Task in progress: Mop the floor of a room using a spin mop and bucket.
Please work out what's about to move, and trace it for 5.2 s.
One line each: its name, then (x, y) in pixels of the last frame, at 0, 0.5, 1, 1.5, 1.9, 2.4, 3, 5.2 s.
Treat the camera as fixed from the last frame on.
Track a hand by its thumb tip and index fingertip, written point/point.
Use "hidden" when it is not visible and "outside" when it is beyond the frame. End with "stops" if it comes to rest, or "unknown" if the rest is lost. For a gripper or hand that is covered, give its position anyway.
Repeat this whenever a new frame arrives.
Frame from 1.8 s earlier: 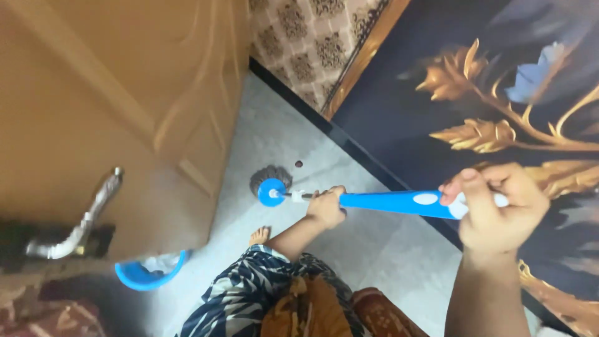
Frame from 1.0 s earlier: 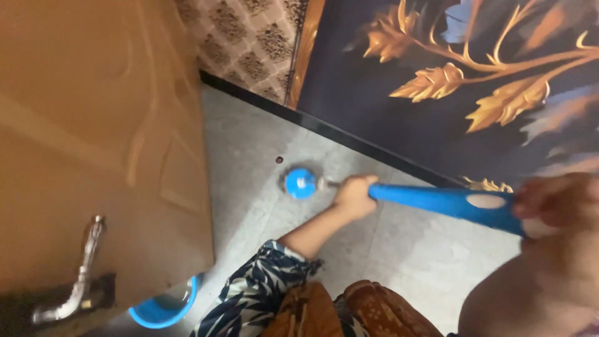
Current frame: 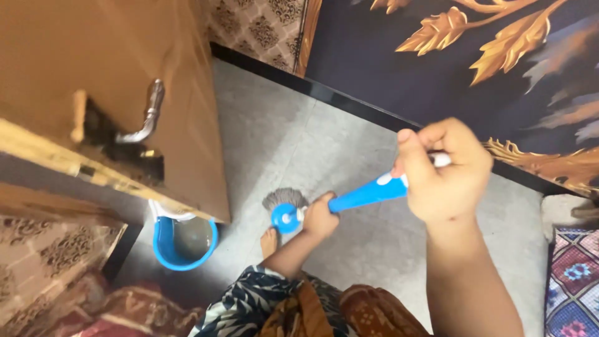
blue spin mop: (337, 205) (284, 290) (204, 321) (250, 290) (211, 281) (163, 246) (177, 187) (22, 295)
tan wooden door: (126, 89) (75, 65) (168, 60) (313, 187) stops
left hand: (333, 212)/(336, 198) (214, 201)/(174, 186) (203, 190)/(175, 176) (282, 292)/(286, 275) (255, 273)/(248, 258) (199, 242)/(192, 225) (204, 196)/(200, 182) outside
right hand: (406, 130)/(415, 148) (280, 223)/(293, 235) (169, 244)/(184, 246) (237, 248)/(241, 256) (183, 321)/(200, 327) (140, 315)/(159, 324) (158, 202)/(174, 205) unknown

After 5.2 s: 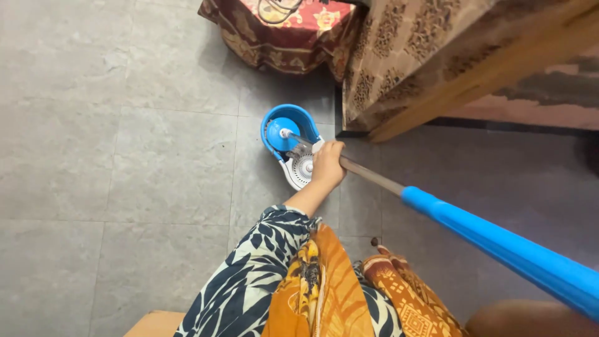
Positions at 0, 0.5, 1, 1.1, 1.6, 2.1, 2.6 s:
blue spin mop: (408, 195) (383, 181) (394, 212) (398, 221) (390, 238) (419, 271) (475, 306)
blue mop bucket with white spinner basket: (294, 147) (294, 147) (294, 147) (294, 147) (358, 212) (370, 276) outside
left hand: (347, 161)/(348, 145) (348, 167)/(345, 159) (348, 183)/(343, 176) (349, 187)/(345, 180) (348, 193)/(346, 186) (351, 214)/(345, 214) (380, 235)/(374, 238)

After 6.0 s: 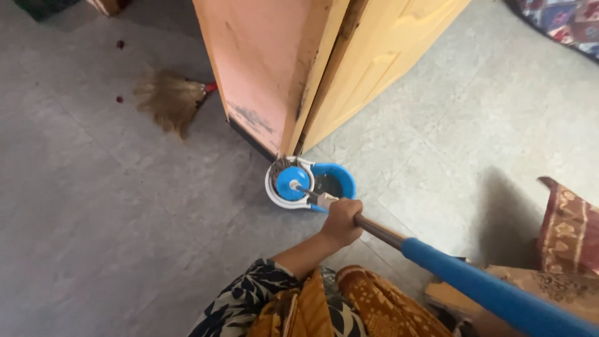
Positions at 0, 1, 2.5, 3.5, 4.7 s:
blue spin mop: (408, 247) (344, 132) outside outside (589, 21)
left hand: (358, 220)/(355, 216) (340, 153)/(328, 143) (454, 290)/(452, 290) (553, 189)/(563, 182) (542, 55)/(550, 49)
right hand: outside/(562, 312) outside unknown

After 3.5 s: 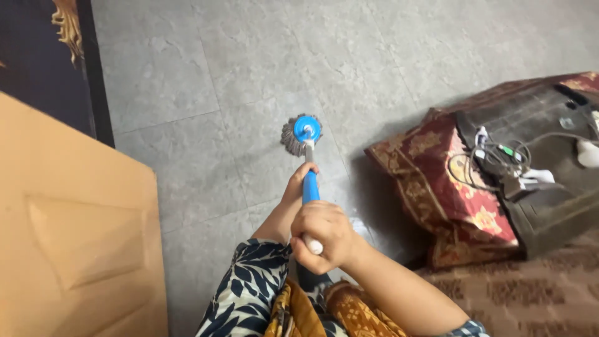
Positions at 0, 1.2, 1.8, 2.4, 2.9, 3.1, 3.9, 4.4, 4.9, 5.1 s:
blue spin mop: (310, 180) (199, 21) (165, 42) (341, 40) (445, 83) (435, 84) outside (270, 25) (295, 40) (308, 23)
left hand: (319, 184)/(318, 173) (216, 56)/(217, 45) (181, 78)/(173, 66) (341, 77)/(343, 62) (442, 119)/(440, 109) (429, 118)/(434, 109) (319, 32)/(319, 27) (286, 59)/(282, 56) (309, 77)/(303, 74) (318, 62)/(312, 61)
right hand: (298, 241)/(302, 239) (183, 27)/(188, 27) (183, 58)/(188, 49) (350, 40)/(353, 38) (496, 44)/(491, 36) (476, 59)/(487, 54) outside outside outside outside

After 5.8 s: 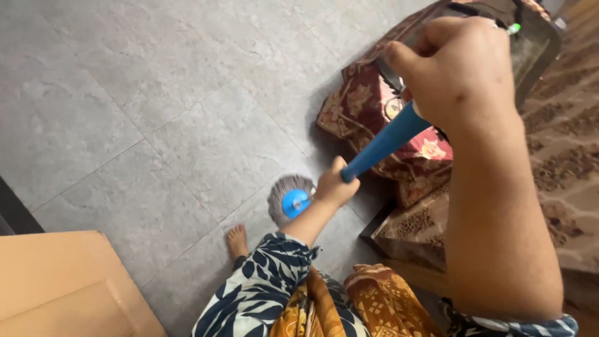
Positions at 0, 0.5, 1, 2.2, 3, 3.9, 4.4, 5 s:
blue spin mop: (349, 174) (348, 204) (273, 128) hidden hidden (325, 161) (423, 139) (477, 172)
left hand: (353, 175)/(345, 168) (351, 200)/(341, 193) (276, 126)/(267, 120) (213, 157)/(221, 142) (38, 219)/(112, 211) (310, 161)/(307, 165) (393, 149)/(395, 144) (445, 186)/(443, 181)
right hand: (393, 48)/(412, 57) (408, 126)/(432, 144) (354, 69)/(376, 96) (133, 188)/(177, 176) (11, 210)/(95, 200) (390, 75)/(422, 96) (512, 139)/(538, 156) outside

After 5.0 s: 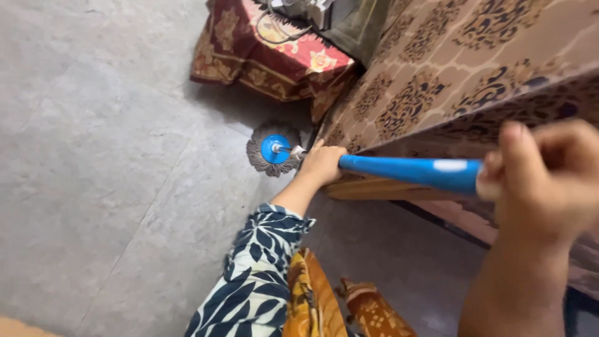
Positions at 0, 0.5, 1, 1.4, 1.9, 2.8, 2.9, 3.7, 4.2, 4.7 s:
blue spin mop: (346, 162) (240, 114) (237, 203) (267, 213) (208, 130) (223, 216) (237, 236) (248, 158) (162, 179) (207, 238)
left hand: (345, 164)/(343, 159) (252, 116)/(253, 112) (246, 177)/(246, 180) (280, 180)/(275, 182) (224, 107)/(230, 109) (236, 189)/(234, 186) (244, 199)/(243, 198) (265, 136)/(265, 130) (191, 152)/(189, 140) (222, 201)/(221, 196)
right hand: (515, 125)/(517, 154) (240, 13)/(274, 39) (137, 145)/(184, 147) (273, 242)/(306, 248) (152, 142)/(180, 157) (120, 147)/(171, 156) (172, 227)/(220, 225) (295, 178)/(307, 202) outside (70, 207)/(130, 216)

